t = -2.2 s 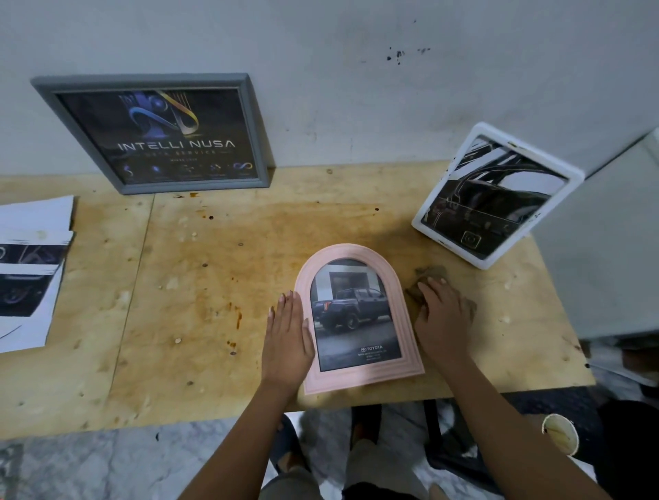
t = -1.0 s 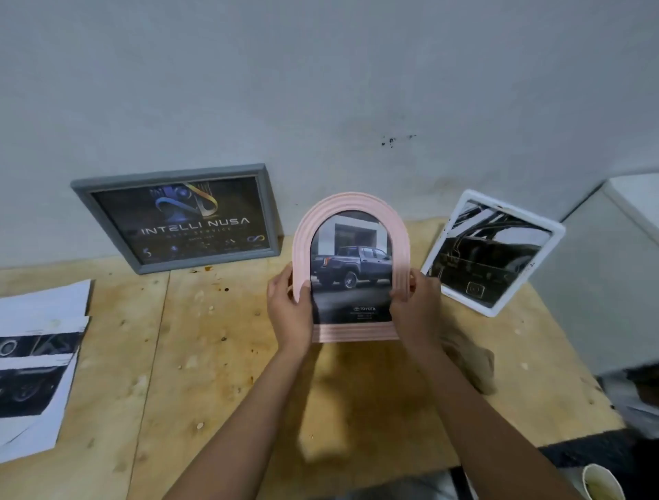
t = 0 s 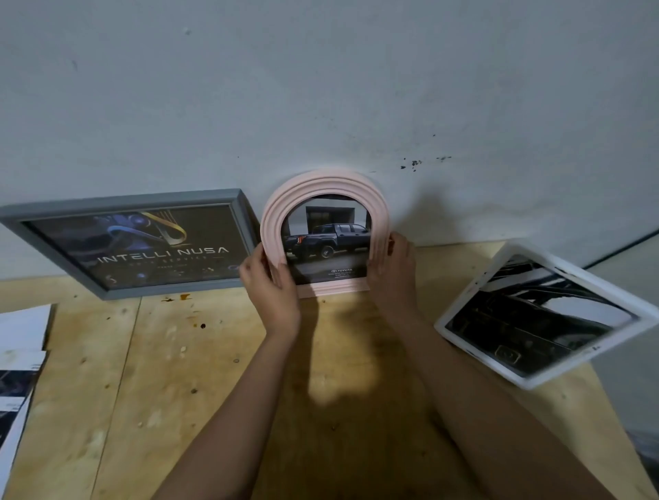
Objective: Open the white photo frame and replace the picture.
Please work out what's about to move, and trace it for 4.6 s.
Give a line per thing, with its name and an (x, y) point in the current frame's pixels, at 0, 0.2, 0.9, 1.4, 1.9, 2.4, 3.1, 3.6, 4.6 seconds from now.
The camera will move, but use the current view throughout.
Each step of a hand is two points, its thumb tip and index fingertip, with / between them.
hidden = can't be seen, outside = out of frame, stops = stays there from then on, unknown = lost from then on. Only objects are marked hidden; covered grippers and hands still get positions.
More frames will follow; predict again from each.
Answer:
white photo frame: (541, 314) (541, 314) (531, 321) (525, 305) (357, 419) outside (368, 473) stops
brown backing board with stand: hidden hidden hidden hidden (369, 415) outside (368, 471) stops
car picture with white patched back: (539, 316) (539, 316) (529, 321) (524, 308) hidden hidden hidden hidden hidden
left hand: (280, 257)/(263, 243) (288, 256)/(274, 240) (467, 277)/(481, 285) (458, 247)/(473, 260) (278, 361)/(314, 377) (277, 427)/(301, 435) (280, 426)/(287, 417) (285, 495)/outside (292, 499)/outside
right hand: (375, 261)/(384, 237) (401, 256)/(417, 228) (592, 367)/(595, 352) (575, 363)/(571, 343) (446, 479)/(438, 459) outside outside/(376, 497) (300, 476)/(290, 415) (303, 442)/(291, 418)

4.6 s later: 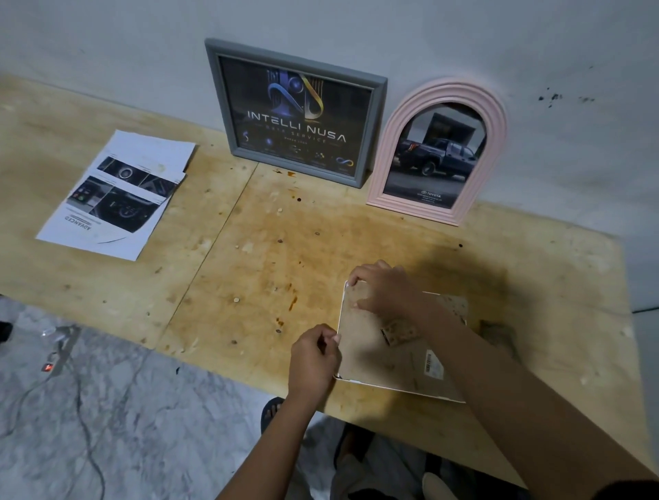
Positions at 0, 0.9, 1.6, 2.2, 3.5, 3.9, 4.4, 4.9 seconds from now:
white photo frame: (399, 341) (403, 339) (408, 354) (405, 353) (411, 360) (410, 356) (408, 353) (404, 342)
brown backing board with stand: (399, 341) (403, 339) (407, 354) (404, 354) (410, 362) (409, 358) (408, 354) (403, 343)
left hand: (334, 337)/(339, 342) (334, 336)/(339, 343) (335, 342)/(343, 340) (331, 364)/(340, 334) (332, 365)/(342, 345) (333, 368)/(339, 347) (332, 366)/(338, 349) (328, 356)/(335, 342)
right hand: (354, 304)/(350, 286) (349, 319)/(362, 279) (357, 313)/(368, 284) (360, 304)/(370, 291) (360, 321)/(350, 320) (363, 331)/(347, 302) (394, 355)/(399, 326) (388, 342)/(392, 317)

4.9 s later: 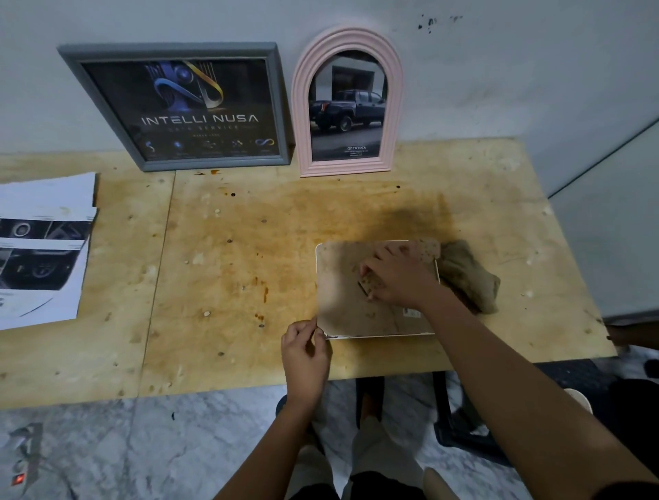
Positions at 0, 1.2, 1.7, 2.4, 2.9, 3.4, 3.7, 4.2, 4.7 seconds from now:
brown backing board with stand: (379, 290) (372, 285) (389, 223) (494, 211) (486, 209) stops
car picture with white patched back: hidden hidden (376, 295) (376, 295) (376, 295) (373, 287) (374, 273) (326, 251) (137, 230)
left hand: (317, 329)/(318, 314) (312, 333)/(319, 325) (312, 308)/(310, 299) (316, 291)/(317, 280) (315, 291)/(316, 280) (335, 280)/(323, 248) (349, 274)/(327, 243) (286, 257)/(290, 250) (110, 265)/(110, 260)
right hand: (365, 295)/(362, 272) (318, 254)/(329, 242) (433, 161)/(435, 162) (508, 241)/(497, 250) (471, 248)/(480, 240) (396, 275)/(414, 247) (402, 264)/(413, 251) (390, 236)/(377, 234) (318, 286)/(325, 255)

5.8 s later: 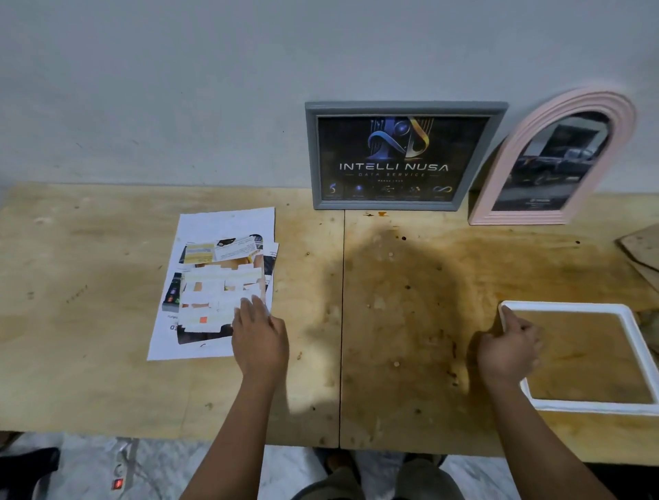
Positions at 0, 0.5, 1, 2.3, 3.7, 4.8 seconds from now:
car picture with white patched back: (221, 289) (215, 287) (189, 278) (220, 281) stops
car brochure picture with TOUGH text: hidden (262, 278) (242, 276) (402, 255) (602, 362) (606, 363)
stack of printed paper sheets: (212, 286) (215, 282) (205, 275) (214, 271) stops
left hand: (268, 318)/(250, 297) (236, 303)/(241, 301) (187, 299)/(198, 298) (325, 314)/(297, 264) (531, 354)/(504, 320) (552, 352)/(511, 317)
right hand: (490, 338)/(502, 310) (443, 321)/(453, 300) (264, 296)/(267, 294) (429, 257)/(436, 240) (641, 373)/(645, 364) (629, 369)/outside

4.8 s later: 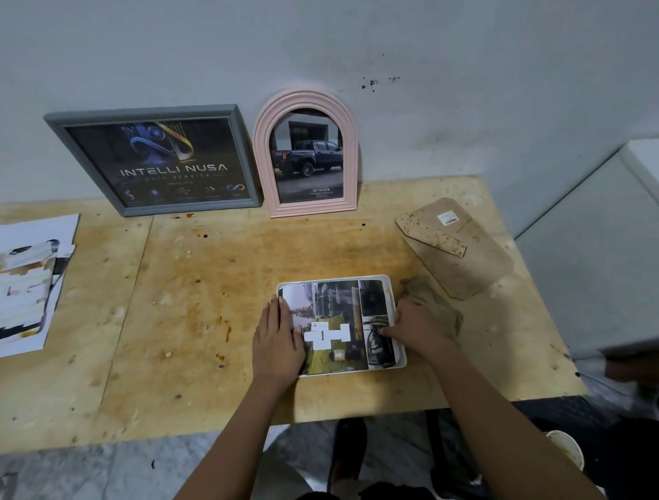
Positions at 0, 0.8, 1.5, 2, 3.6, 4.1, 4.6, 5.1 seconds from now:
brown backing board with stand: (455, 247) (455, 247) (455, 247) (455, 247) (455, 247) (457, 243) (459, 238) (485, 172)
car brochure picture with TOUGH text: (337, 325) (341, 323) (333, 319) (308, 248) (340, 309) (357, 289) (362, 290) (310, 263)
left hand: (297, 322)/(280, 296) (299, 323)/(288, 289) (301, 314)/(277, 280) (263, 270)/(263, 261) (322, 327)/(303, 295) (306, 319)/(281, 295) (306, 319)/(279, 293) (281, 329)/(281, 311)
right hand: (379, 329)/(394, 320) (352, 341)/(362, 281) (371, 298)/(369, 281) (371, 254)/(372, 244) (378, 301)/(372, 288) unknown

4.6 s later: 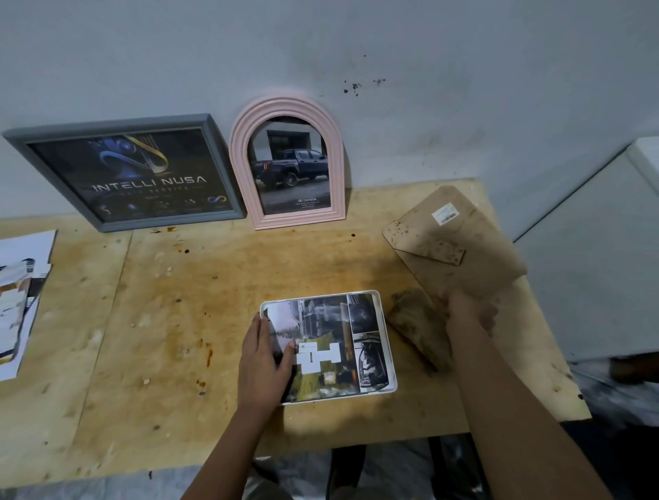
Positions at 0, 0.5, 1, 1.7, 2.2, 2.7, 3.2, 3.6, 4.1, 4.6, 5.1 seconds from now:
brown backing board with stand: (455, 246) (482, 185) (301, 336) (320, 357) (320, 356) (321, 350) (318, 351) (318, 348) (316, 345) (317, 344) (318, 340)
car brochure picture with TOUGH text: (326, 346) (265, 316) (265, 316) (265, 316) (265, 316) hidden hidden hidden hidden hidden hidden
left hand: (291, 340)/(263, 312) (264, 352)/(264, 331) (259, 360)/(262, 350) (253, 366)/(261, 347) (282, 330)/(267, 313) (281, 336)/(264, 315) (278, 335)/(258, 316) (278, 336)/(258, 317) (282, 331)/(257, 306) (281, 325)/(255, 297) (293, 339)/(257, 313)
right hand: (445, 293)/(480, 310) (540, 205)/(546, 216) (276, 239)/(293, 245) (288, 310)/(285, 292) (375, 327)/(384, 314) (375, 323)/(385, 308) (370, 323)/(386, 302) (370, 322)/(388, 300) (369, 314)/(379, 312) (393, 335)/(393, 322) (381, 353)/(388, 331)

